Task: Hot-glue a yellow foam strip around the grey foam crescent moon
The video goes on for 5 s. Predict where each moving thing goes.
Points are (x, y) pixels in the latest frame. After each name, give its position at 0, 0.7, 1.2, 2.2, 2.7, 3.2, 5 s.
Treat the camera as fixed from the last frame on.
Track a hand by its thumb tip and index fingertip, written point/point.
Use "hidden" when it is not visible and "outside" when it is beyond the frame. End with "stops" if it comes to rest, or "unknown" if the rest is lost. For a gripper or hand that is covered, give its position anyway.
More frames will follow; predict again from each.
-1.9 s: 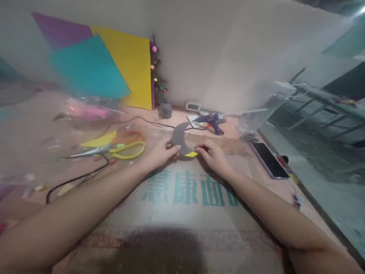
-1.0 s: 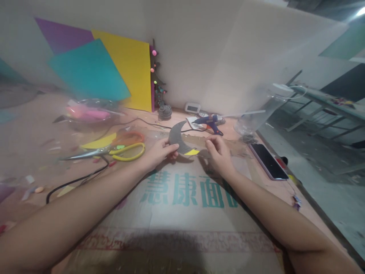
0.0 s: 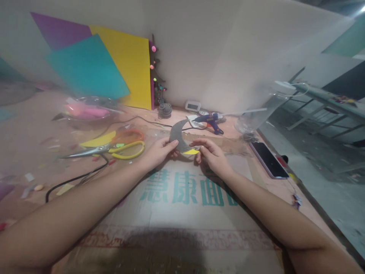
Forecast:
left hand: (182, 142)/(179, 147) (183, 144)/(179, 150) (181, 140)/(177, 146) (183, 152)/(179, 145) (181, 150)/(179, 145) (181, 143)/(179, 138) (180, 142)/(178, 152)
right hand: (199, 146)/(195, 143) (194, 149)/(193, 151) (196, 147)/(195, 156) (192, 152)/(191, 158) (192, 152)/(191, 158) (195, 153)/(190, 153) (217, 140)/(217, 142)

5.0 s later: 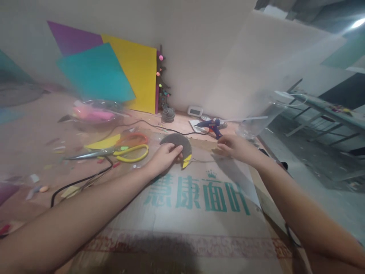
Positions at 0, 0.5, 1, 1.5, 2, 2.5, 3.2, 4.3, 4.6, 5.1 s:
blue hot glue gun: (213, 125) (219, 123) (224, 122) (213, 152) (212, 157) (210, 160) (208, 161) (211, 157) (212, 156) (212, 154)
left hand: (184, 147)/(181, 157) (186, 149)/(180, 159) (187, 150)/(182, 158) (182, 144)/(178, 151) stops

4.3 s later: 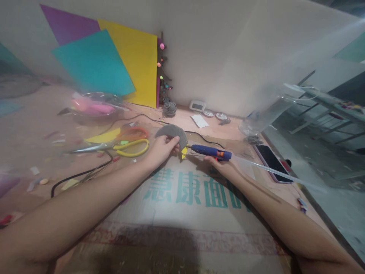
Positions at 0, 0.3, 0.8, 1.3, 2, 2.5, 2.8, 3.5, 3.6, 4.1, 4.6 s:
grey foam crescent moon with yellow strip: (176, 131) (176, 131) (175, 131) (177, 131) (182, 134) (182, 135) (180, 134) (184, 139) (184, 139) (187, 141) (192, 135)
blue hot glue gun: (213, 153) (214, 152) (214, 150) (224, 138) (214, 122) stops
left hand: (180, 137)/(178, 146) (180, 137)/(178, 145) (180, 137)/(178, 145) (181, 137)/(179, 145) (186, 142)/(181, 151) (186, 142)/(181, 152) (185, 141)/(181, 151) (189, 147)/(182, 156) (188, 147)/(183, 156) (190, 150)/(184, 158) (189, 162)/(194, 148)
right hand: (204, 156)/(208, 158) (205, 154)/(209, 157) (205, 153)/(205, 152) (217, 141)/(213, 147) (211, 125)/(214, 129) (216, 137)/(218, 132) (194, 158)/(195, 152) (196, 156)/(195, 159) (196, 156)/(195, 159) (196, 154)/(197, 160) (200, 150)/(199, 156)

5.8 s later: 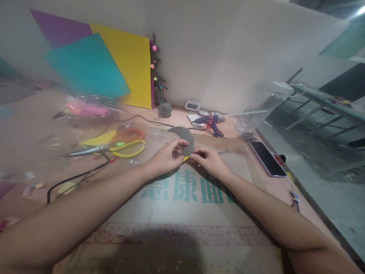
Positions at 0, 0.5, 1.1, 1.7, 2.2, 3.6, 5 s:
left hand: (183, 157)/(187, 146) (183, 159)/(188, 148) (186, 159)/(187, 149) (185, 159)/(186, 150) (188, 155)/(187, 148) (175, 146)/(180, 143) (187, 156)/(190, 146)
right hand: (190, 156)/(191, 158) (191, 153)/(193, 158) (189, 153)/(193, 160) (189, 155)/(192, 162) (189, 153)/(192, 160) (192, 146)/(195, 151) (192, 149)/(195, 158)

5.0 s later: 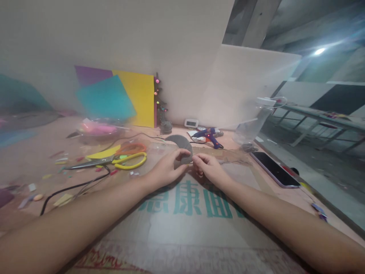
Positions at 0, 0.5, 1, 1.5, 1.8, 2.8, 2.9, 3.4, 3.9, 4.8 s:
left hand: (187, 164)/(189, 155) (186, 165)/(188, 155) (186, 164)/(188, 155) (186, 164)/(188, 154) (186, 162)/(187, 153) (185, 156)/(177, 157) (185, 155)/(180, 160) (183, 154)/(177, 163) (186, 156)/(175, 166) (186, 156)/(175, 166)
right hand: (192, 157)/(196, 167) (191, 161)/(191, 166) (189, 164)/(191, 167) (192, 157)/(191, 161) (189, 163)/(190, 165) (189, 164)/(191, 167) (189, 162)/(191, 165) (188, 163)/(190, 167) (190, 161)/(191, 166) (190, 160)/(191, 167)

